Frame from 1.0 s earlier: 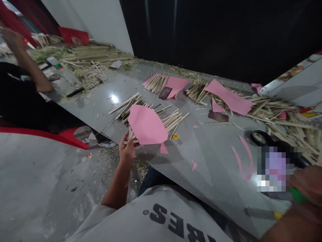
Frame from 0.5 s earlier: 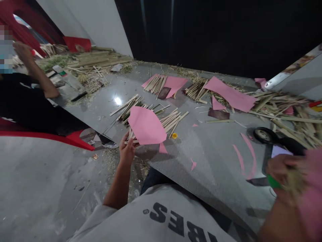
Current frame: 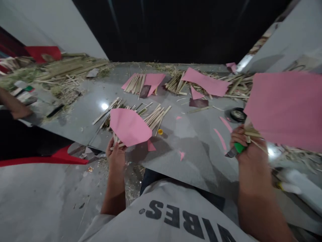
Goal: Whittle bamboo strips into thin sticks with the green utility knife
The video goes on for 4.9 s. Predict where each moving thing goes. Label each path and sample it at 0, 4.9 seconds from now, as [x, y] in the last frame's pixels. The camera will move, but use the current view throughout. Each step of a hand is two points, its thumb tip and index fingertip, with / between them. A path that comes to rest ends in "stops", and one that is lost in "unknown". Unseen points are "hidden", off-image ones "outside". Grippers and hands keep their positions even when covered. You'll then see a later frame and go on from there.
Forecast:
small pink paper fan: [129, 128] [177, 125]
left hand: [118, 142]/[115, 137] [170, 143]/[167, 142]

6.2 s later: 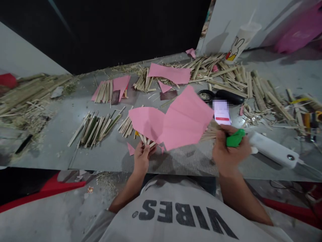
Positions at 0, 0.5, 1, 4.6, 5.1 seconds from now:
pink paper fan: [187, 121] [165, 134] [165, 131] [119, 123] [125, 126]
green utility knife: [234, 139] [171, 155] [168, 152] hidden hidden
right hand: [217, 131]/[219, 127] [158, 160]/[149, 157] [160, 154]/[148, 154] unknown

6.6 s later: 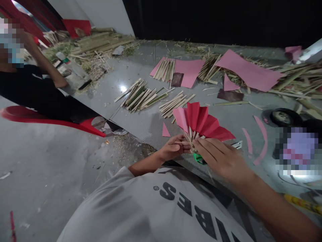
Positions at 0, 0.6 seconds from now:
pink paper fan: [181, 120] [173, 119]
red paper fan: [205, 125] [194, 122]
left hand: [180, 148]/[190, 139] [177, 139]/[184, 135]
right hand: [203, 149]/[193, 142] [212, 153]/[190, 144]

